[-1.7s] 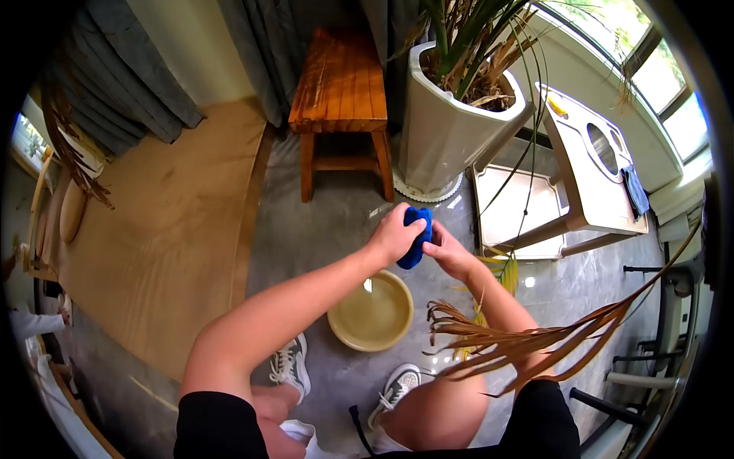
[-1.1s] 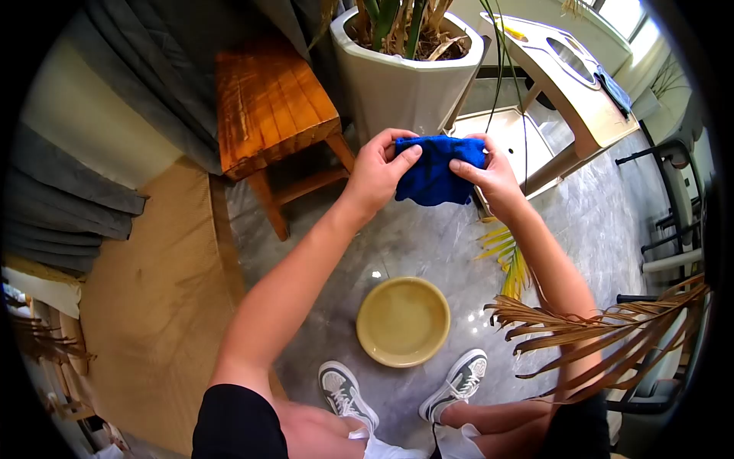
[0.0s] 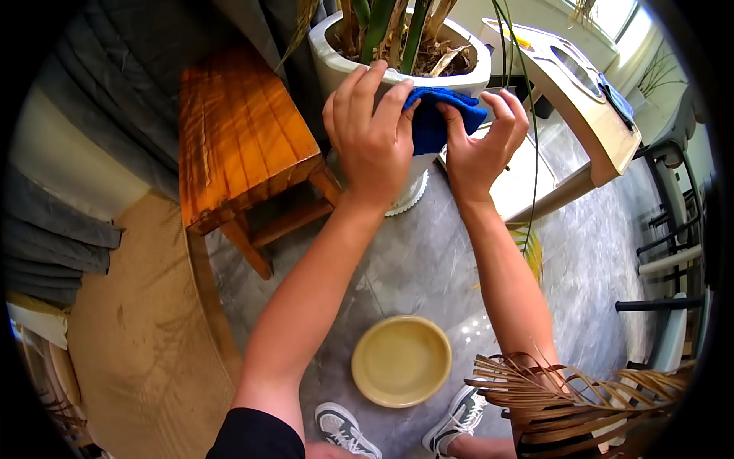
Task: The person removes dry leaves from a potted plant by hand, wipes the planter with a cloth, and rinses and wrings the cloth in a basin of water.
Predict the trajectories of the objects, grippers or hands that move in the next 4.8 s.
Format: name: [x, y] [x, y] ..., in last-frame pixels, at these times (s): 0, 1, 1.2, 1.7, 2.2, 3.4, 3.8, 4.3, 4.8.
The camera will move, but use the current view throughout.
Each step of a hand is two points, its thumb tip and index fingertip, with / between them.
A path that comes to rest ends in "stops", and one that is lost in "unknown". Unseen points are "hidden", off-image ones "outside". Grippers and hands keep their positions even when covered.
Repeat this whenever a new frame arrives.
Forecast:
blue cloth: [438, 116] [432, 100] [424, 125] [426, 122] [426, 109] [460, 366] [443, 365] [384, 340] [366, 330]
yellow plastic basin: [401, 361] [401, 361] [401, 361] [401, 361] [401, 361] [400, 360] [389, 358] [329, 327] [315, 317]
left hand: [408, 100]/[409, 79] [410, 121]/[412, 78] [411, 120]/[407, 76] [401, 114]/[405, 71] [402, 117]/[407, 76] [355, 363]/[349, 357] [341, 357]/[341, 357] [280, 320]/[280, 320] [270, 311]/[268, 307]
right hand: [454, 100]/[483, 96] [414, 120]/[450, 85] [395, 150]/[410, 116] [403, 142]/[426, 107] [404, 129]/[433, 92] [441, 353]/[445, 346] [433, 348]/[434, 342] [373, 320]/[378, 316] [353, 308]/[361, 304]

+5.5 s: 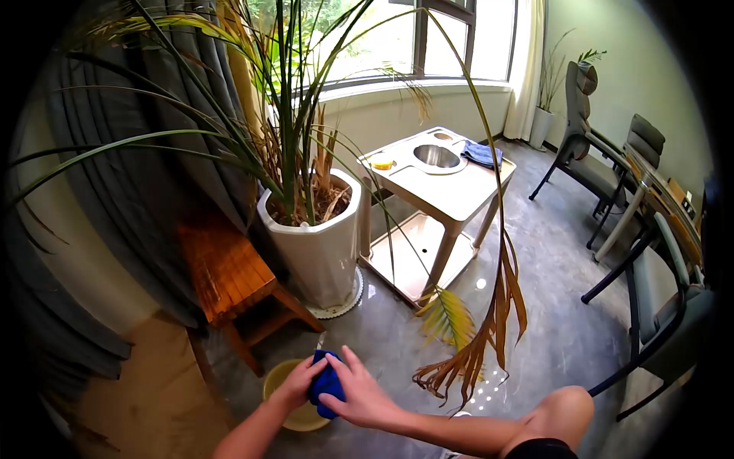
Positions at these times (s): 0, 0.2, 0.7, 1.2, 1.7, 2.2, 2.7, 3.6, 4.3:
blue cloth: [326, 386] [329, 375] [331, 367] [324, 334] [329, 311] [323, 311] [323, 321] [330, 324] [371, 57]
dry brown palm frond: [482, 339] [482, 339] [460, 315] [531, 82] [403, 99] [386, 110] [620, 26] hidden hidden
left hand: [324, 359]/[333, 359] [326, 350]/[332, 351] [329, 344]/[336, 345] [325, 307]/[333, 309] [327, 291]/[333, 293] [320, 291]/[327, 291] [319, 296]/[327, 297] [326, 298]/[334, 299] [376, 32]/[365, 2]
right hand: [325, 390]/[334, 357] [401, 438]/[392, 408] [458, 60]/[459, 34] [452, 1]/[453, 1] [409, 34]/[413, 43] [417, 28]/[418, 33] outside outside outside

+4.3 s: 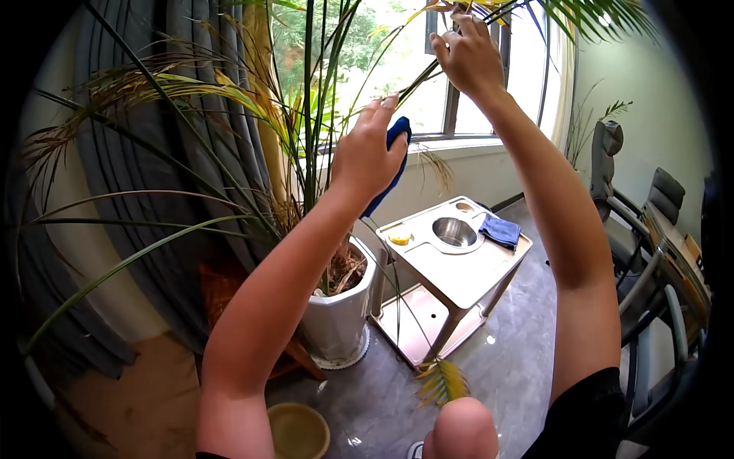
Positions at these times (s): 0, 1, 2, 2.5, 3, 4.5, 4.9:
blue cloth: [392, 163] [378, 175] [337, 359] [358, 371] [334, 341] [271, 306] [251, 316]
wooden stool: [239, 312] [239, 312] [239, 312] [239, 312] [239, 312] [242, 323] [224, 334]
left hand: [400, 136]/[392, 97] [392, 146]/[384, 105] [312, 335]/[313, 330] [341, 345]/[341, 341] [339, 343]/[340, 338] [215, 339]/[216, 326] [197, 351]/[197, 339]
right hand: [440, 38]/[453, 36] [421, 62]/[412, 67] [343, 352]/[334, 355] [365, 358]/[354, 362] [340, 365]/[339, 347] [266, 308]/[264, 305] [247, 320]/[246, 317]

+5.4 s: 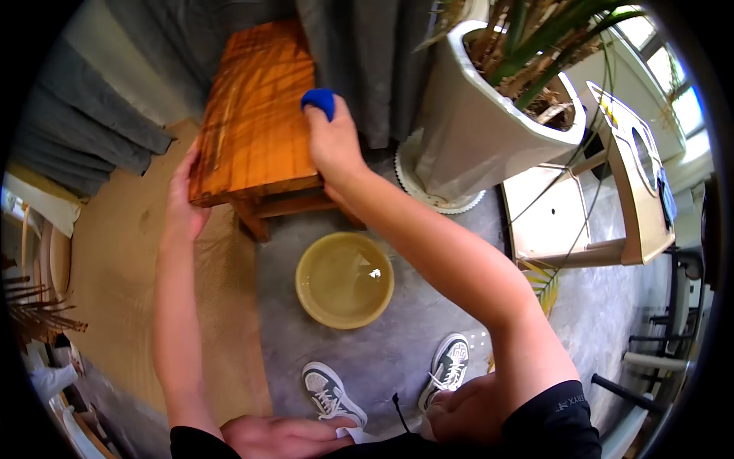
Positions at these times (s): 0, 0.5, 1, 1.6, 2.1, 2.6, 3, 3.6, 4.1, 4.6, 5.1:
blue cloth: [319, 103] [473, 244] [494, 245] [522, 241] [539, 222] [547, 148] [534, 147] [546, 142] [548, 138] [561, 140] [517, 130]
left hand: [193, 147]/[207, 135] [306, 247]/[305, 228] [489, 234]/[481, 224] [518, 261]/[508, 230] [519, 228]/[521, 215] [527, 171]/[537, 148] [524, 180]/[541, 150] [526, 166]/[538, 131] [533, 153]/[547, 128] [564, 176]/[575, 141] [487, 158]/[485, 114]
right hand: [310, 106]/[314, 97] [478, 211]/[469, 212] [516, 238]/[505, 224] [535, 240]/[527, 229] [521, 246]/[530, 223] [514, 160]/[525, 144] [517, 153]/[536, 131] [521, 150]/[545, 122] [544, 147]/[548, 125] [559, 151]/[574, 131] [495, 145]/[497, 111]

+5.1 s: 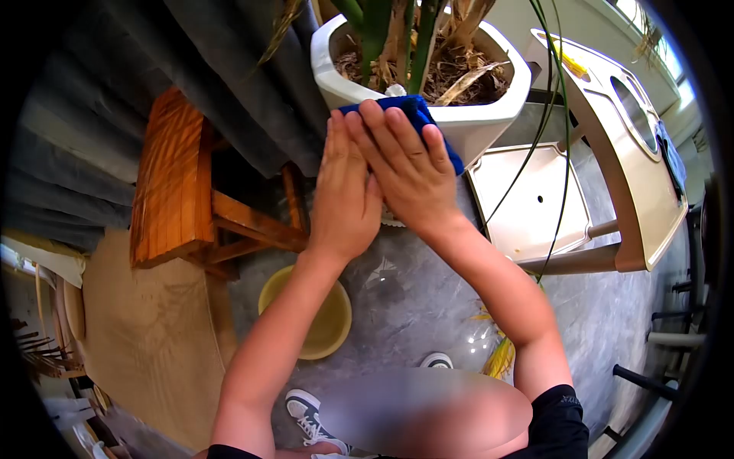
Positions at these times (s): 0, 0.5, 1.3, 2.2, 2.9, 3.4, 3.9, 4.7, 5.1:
blue cloth: [407, 124] [437, 147] [353, 126] [339, 129] [394, 152] [343, 153] [349, 128] [375, 136] [343, 107]
left hand: [377, 173]/[355, 119] [455, 213]/[426, 156] [350, 171]/[330, 114] [303, 97]/[318, 78] [417, 194]/[372, 151] [322, 118]/[314, 93] [375, 162]/[335, 131] [394, 177]/[356, 135] [357, 157]/[332, 119]
right hand: [380, 154]/[356, 113] [431, 175]/[435, 142] [392, 147]/[363, 86] [312, 95]/[298, 58] [425, 183]/[399, 151] [321, 116]/[299, 81] [375, 166]/[339, 133] [400, 168]/[380, 129] [362, 151]/[332, 119]

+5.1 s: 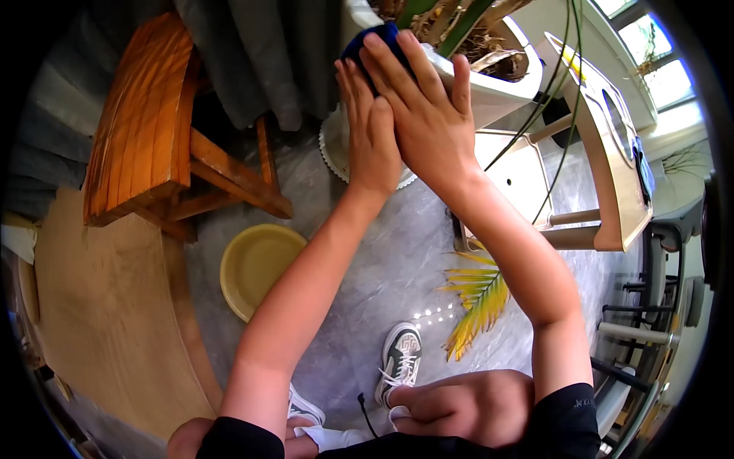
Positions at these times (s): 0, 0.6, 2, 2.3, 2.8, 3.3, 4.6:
blue cloth: [376, 50] [477, 116] [514, 93] [493, 112] [535, 80] [523, 99] [427, 77]
left hand: [382, 103]/[354, 62] [496, 174]/[497, 119] [521, 144]/[534, 102] [485, 171]/[491, 124] [554, 139]/[565, 103] [521, 147]/[542, 113] [379, 105]/[372, 73]
right hand: [387, 98]/[365, 59] [475, 143]/[524, 109] [521, 97]/[537, 77] [464, 124]/[522, 109] [535, 88]/[555, 73] [500, 111]/[531, 90] [382, 99]/[376, 40]

